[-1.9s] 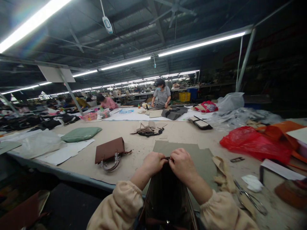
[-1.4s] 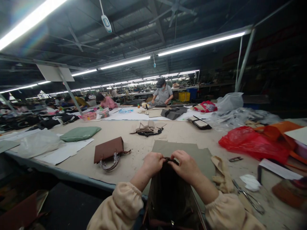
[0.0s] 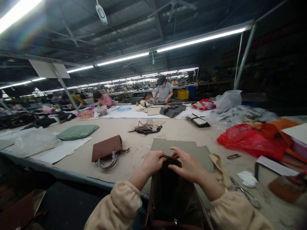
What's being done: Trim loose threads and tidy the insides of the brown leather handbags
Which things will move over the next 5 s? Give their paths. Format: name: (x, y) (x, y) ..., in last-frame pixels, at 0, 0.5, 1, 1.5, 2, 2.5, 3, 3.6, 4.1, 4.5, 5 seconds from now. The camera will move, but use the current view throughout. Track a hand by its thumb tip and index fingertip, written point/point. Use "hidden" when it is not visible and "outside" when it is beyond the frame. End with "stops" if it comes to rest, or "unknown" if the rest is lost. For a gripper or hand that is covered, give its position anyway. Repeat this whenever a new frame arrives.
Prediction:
brown leather handbag with olive lining: (173, 198) (176, 197) (179, 198) (179, 197) (180, 198) (182, 198) (183, 199) (181, 201) (179, 200) stops
left hand: (165, 159)/(167, 159) (167, 159)/(172, 155) (170, 159)/(170, 160) (172, 160)/(170, 159) (172, 158)/(170, 159) (172, 157)/(170, 155) (172, 158)/(172, 158) (172, 158)/(172, 159) (166, 162)/(168, 158) (167, 158)/(169, 159) (167, 158)/(169, 159)
right hand: (172, 165)/(170, 151) (175, 160)/(171, 159) (176, 160)/(172, 161) (178, 160)/(172, 161) (178, 161)/(174, 163) (178, 161)/(175, 165) (178, 160)/(177, 165) (176, 161)/(171, 162) (174, 161)/(169, 162) (171, 160)/(169, 160) (172, 158)/(172, 162)

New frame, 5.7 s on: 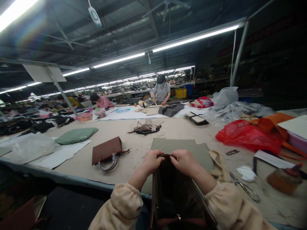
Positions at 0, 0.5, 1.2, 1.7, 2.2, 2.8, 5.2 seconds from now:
brown leather handbag with olive lining: (177, 196) (177, 196) (181, 200) (177, 200) (175, 195) (167, 188) (170, 180)
right hand: (172, 156)/(174, 161) (170, 156)/(172, 161) (174, 163)/(172, 153) (168, 157)/(165, 154) (166, 155)/(164, 155) (173, 166)/(171, 154) unknown

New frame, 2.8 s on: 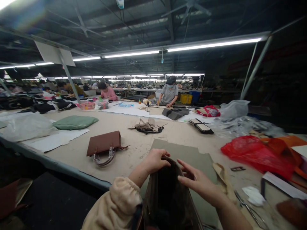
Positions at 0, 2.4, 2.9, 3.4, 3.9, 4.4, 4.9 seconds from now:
brown leather handbag with olive lining: (169, 198) (173, 189) (178, 200) (177, 195) (176, 194) stops
left hand: (169, 164)/(170, 157) (166, 158)/(168, 158) (167, 159)/(170, 158) (167, 161)/(171, 158) (168, 158)/(171, 158) (165, 156)/(170, 157) (170, 159)/(170, 158)

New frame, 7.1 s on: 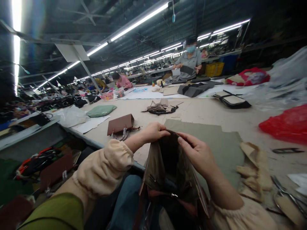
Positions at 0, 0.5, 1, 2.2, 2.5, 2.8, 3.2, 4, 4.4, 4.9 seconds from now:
brown leather handbag with olive lining: (173, 179) (170, 170) (167, 160) (166, 188) (178, 193) (183, 182) (184, 176) (190, 177) stops
right hand: (182, 139)/(177, 133) (202, 137)/(193, 133) (190, 168)/(182, 153) (191, 211)/(181, 173) outside/(201, 194) (191, 163)/(183, 155) (189, 160)/(191, 162) (188, 150)/(192, 156) (188, 150)/(192, 155) (187, 149)/(191, 153)

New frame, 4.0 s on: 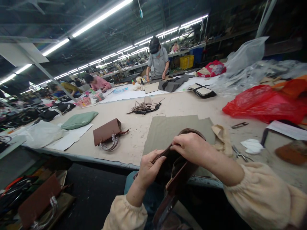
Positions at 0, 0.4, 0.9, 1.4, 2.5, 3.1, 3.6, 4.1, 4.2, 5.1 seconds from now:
brown leather handbag with olive lining: (177, 166) (178, 166) (178, 164) (178, 164) (178, 164) (179, 163) (181, 161) stops
left hand: (165, 157)/(168, 152) (165, 157)/(168, 152) (166, 161)/(167, 152) (161, 157)/(167, 152) (163, 156)/(168, 152) (169, 153)/(164, 159) (167, 147)/(161, 156) (169, 148)/(163, 158) (169, 149)/(163, 158) (172, 141)/(169, 147)
right hand: (173, 145)/(177, 148) (173, 145)/(177, 148) (172, 144)/(176, 146) (173, 144)/(176, 146) (173, 143)/(175, 146) (173, 142)/(175, 144) (177, 149)/(178, 145) (180, 139)/(179, 133) (180, 139)/(177, 133) (185, 145)/(179, 131)

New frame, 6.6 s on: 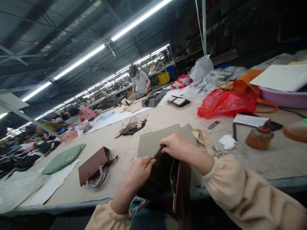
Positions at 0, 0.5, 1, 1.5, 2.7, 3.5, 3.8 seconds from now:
brown leather handbag with olive lining: (166, 179) (166, 180) (167, 176) (168, 176) (166, 173) (171, 174) (169, 174)
left hand: (154, 160)/(152, 169) (162, 164)/(160, 158) (160, 152)/(159, 157) (162, 152)/(159, 159) (164, 144)/(161, 149) (148, 149)/(148, 156) (143, 167)/(141, 180)
right hand: (163, 150)/(161, 146) (163, 149)/(164, 149) (171, 145)/(168, 141) (169, 142)/(169, 141) (169, 145)/(169, 130) (201, 169)/(195, 145) (188, 143)/(179, 135)

